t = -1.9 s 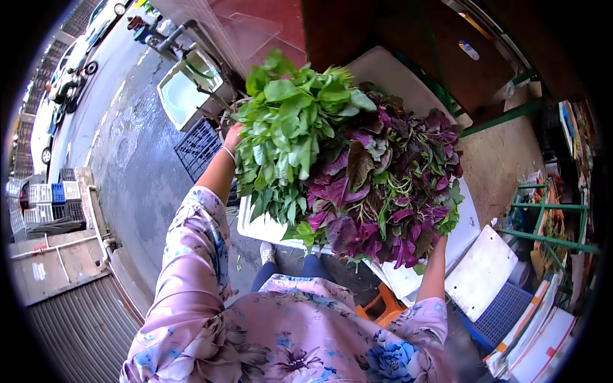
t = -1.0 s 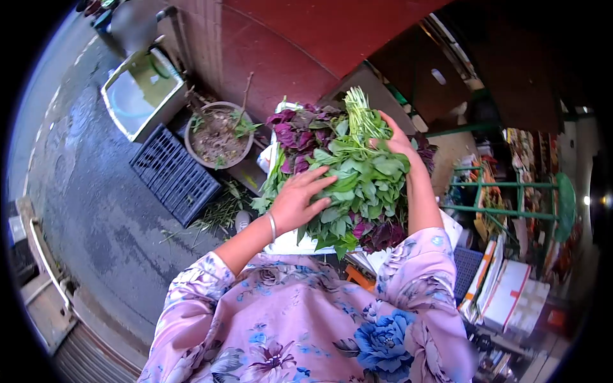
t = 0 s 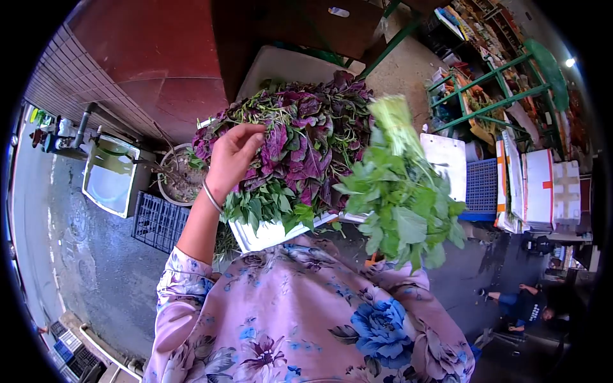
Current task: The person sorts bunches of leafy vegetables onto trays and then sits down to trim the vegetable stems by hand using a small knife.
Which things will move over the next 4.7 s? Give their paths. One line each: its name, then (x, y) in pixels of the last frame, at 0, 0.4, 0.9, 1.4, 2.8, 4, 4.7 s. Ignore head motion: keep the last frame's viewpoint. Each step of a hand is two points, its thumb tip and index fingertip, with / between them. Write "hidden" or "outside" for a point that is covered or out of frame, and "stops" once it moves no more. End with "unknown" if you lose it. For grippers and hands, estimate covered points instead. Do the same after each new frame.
bunch of green leafy vegetables: (402, 187) (409, 224) (383, 221) (392, 187) (386, 199) stops
bunch of purple amaranth: (239, 134) (239, 134) (239, 134) (239, 134) (239, 134) (265, 133) (430, 119)
white foam tray of water spinach: (283, 182) (300, 176) (308, 170) (312, 173) (310, 161) (270, 178) (294, 163)
left hand: (260, 137)/(263, 132) (278, 126)/(274, 118) (312, 91)/(294, 101) (303, 95)/(295, 108) (266, 191)/(252, 186) (231, 211)/(213, 201) (242, 196)/(228, 184)
right hand: (419, 204)/(418, 201) (419, 226)/(420, 226) (415, 208)/(417, 205) (417, 174)/(418, 175) (443, 168)/(440, 160) (248, 118)/(262, 102) (432, 109)/(431, 99)

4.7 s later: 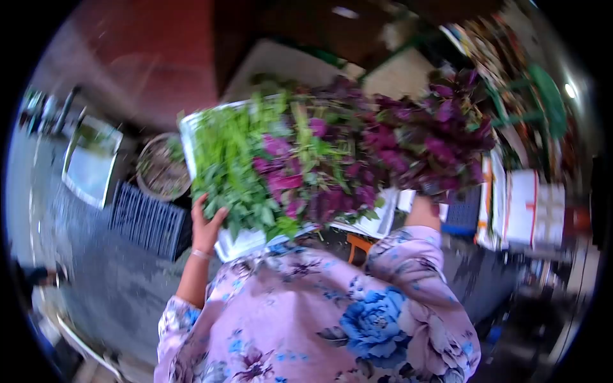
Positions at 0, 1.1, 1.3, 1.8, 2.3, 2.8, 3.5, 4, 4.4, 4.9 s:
bunch of purple amaranth: (431, 139) (441, 154) (399, 121) (440, 169) (396, 171) stops
bunch of purple amaranth: (316, 172) (316, 172) (316, 172) (316, 172) (316, 172) (304, 175) (417, 201) (431, 209) (443, 208) (407, 167)
white foam tray of water spinach: (283, 172) (388, 169) (388, 169) (343, 169) (336, 174) (311, 188) (327, 180) (351, 173) (355, 173) (355, 163)
left hand: (225, 211)/(209, 195) (356, 144)/(352, 132) (429, 128)/(425, 112) (269, 203)/(266, 197) (280, 214)/(265, 206) (254, 228)/(240, 219) (267, 222)/(255, 210) (295, 215)/(284, 203) (301, 211)/(289, 200) (305, 203)/(296, 193)
right hand: (444, 137)/(442, 124) (491, 137)/(492, 117) (476, 123)/(492, 99) (465, 181)/(463, 181) (424, 162)/(420, 164) (318, 151)/(330, 122) (467, 195)/(459, 174) (478, 208)/(472, 189) (475, 203)/(475, 201) (430, 177)/(424, 178)

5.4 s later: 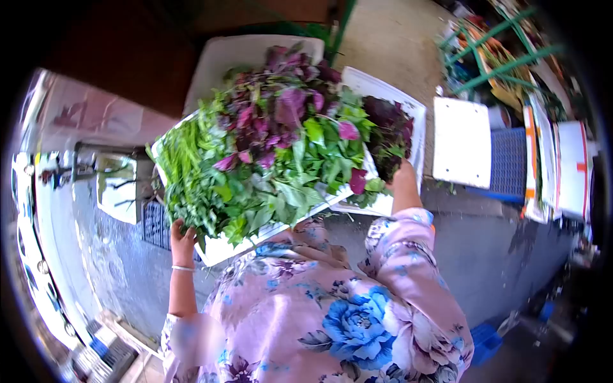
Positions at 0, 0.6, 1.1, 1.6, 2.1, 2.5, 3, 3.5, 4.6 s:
bunch of purple amaranth: (276, 103) (263, 112) (269, 116) (454, 71) (439, 134) (397, 119) (384, 126) stops
white foam tray of water spinach: (261, 163) (225, 184) (208, 194) (229, 178) (269, 163) (265, 160) (233, 182) (218, 193) (261, 159)
left hand: (193, 228)/(184, 219) (178, 242)/(171, 234) (172, 247)/(166, 239) (178, 239)/(171, 231) (196, 234)/(188, 225) (194, 230)/(185, 222) (181, 241)/(173, 235) (173, 251)/(167, 244) (189, 232)/(189, 226)
right hand: (402, 157)/(397, 163) (263, 85)/(273, 66) (220, 103)/(237, 85) (483, 98)/(470, 90) (467, 155)/(459, 146) (409, 142)/(399, 144) (378, 148)/(366, 150) (386, 152)/(371, 155) (395, 135)/(406, 135)

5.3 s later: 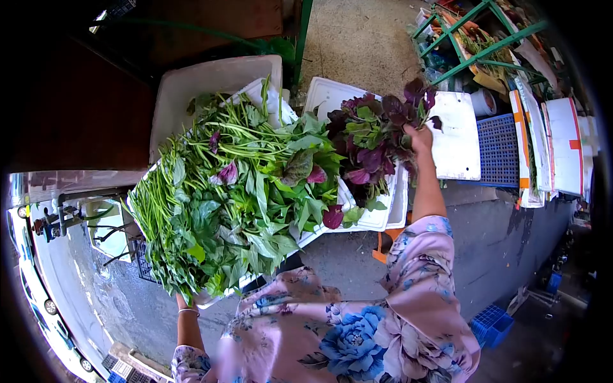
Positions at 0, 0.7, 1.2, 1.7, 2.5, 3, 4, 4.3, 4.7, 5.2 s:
bunch of purple amaranth: (383, 129) (365, 128) (364, 123) hidden hidden hidden (327, 94) stops
white foam tray of water spinach: (235, 191) (216, 195) (197, 231) (196, 246) (168, 320) (158, 291) (165, 271) stops
white foam box lid: (354, 153) (354, 153) (354, 153) (354, 153) (354, 153) (354, 153) (354, 153) (354, 153) (302, 153) (324, 156)
left hand: (180, 281)/(185, 275) (171, 279)/(176, 274) (186, 308)/(191, 306) (194, 318)/(195, 312) (180, 353)/(181, 350) (157, 317)/(158, 314) (216, 263)/(218, 259) (257, 198)/(258, 197) (260, 184)/(259, 183) (264, 202)/(264, 195)
right hand: (403, 126)/(408, 123) (366, 105)/(363, 115) (286, 112)/(294, 110) (240, 137)/(262, 140) (187, 277)/(193, 278) (179, 262)/(184, 261) (287, 239)/(290, 241) (352, 168)/(358, 170) (348, 137)/(347, 143) (371, 167)/(369, 172)

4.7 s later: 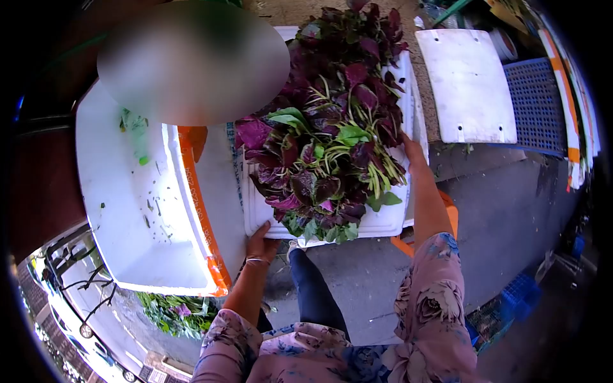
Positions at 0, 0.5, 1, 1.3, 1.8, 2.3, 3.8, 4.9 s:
white foam box lid: (326, 144) (364, 155) (361, 209) (184, 196) (145, 192) (157, 178) stops
shallow white foam box: (418, 124) (418, 124) (418, 124) (418, 124) (418, 124) (362, 137) hidden hidden
left hand: (267, 223)/(265, 218) (275, 275)/(273, 255) (207, 367)/(204, 338) (116, 335)/(117, 322) (99, 282)/(104, 280) (125, 297)/(134, 292) (275, 310)/(278, 311) (230, 365)/(232, 364)
right hand: (403, 132)/(398, 139) (442, 197)/(435, 199) (471, 325)/(457, 304) (257, 265)/(266, 243) (146, 190)/(175, 187) (347, 221)/(350, 226) unknown

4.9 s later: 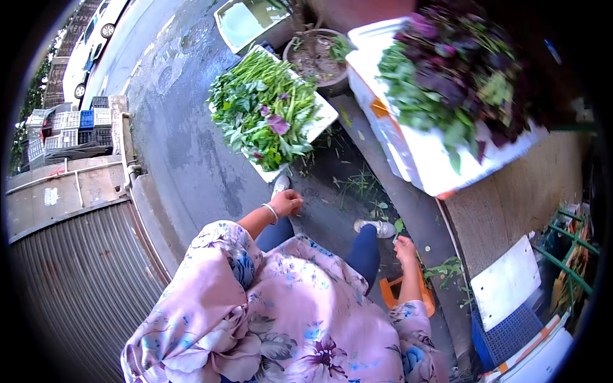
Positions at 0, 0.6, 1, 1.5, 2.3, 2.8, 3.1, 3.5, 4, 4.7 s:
white foam tray of water spinach: (268, 110) (263, 109) (264, 117) (241, 145) (324, 196) (417, 320) (443, 268) (445, 215) (485, 199) (491, 202)
left hand: (302, 200)/(300, 201) (227, 150)/(228, 151) (227, 139)/(235, 138) (193, 152)/(200, 151) (259, 193)/(265, 197) (405, 277)/(406, 281) (426, 211)/(425, 214) (434, 176)/(434, 177) (445, 173)/(442, 170) (410, 261)/(410, 257)
right hand: (395, 241)/(398, 236) (311, 110)/(320, 102) (299, 111)/(312, 106) (275, 170)/(281, 164) (352, 272)/(359, 268) (379, 372)/(384, 369) (413, 329)/(416, 327) (431, 266)/(432, 263) (476, 244)/(476, 243) (436, 247)/(436, 243)

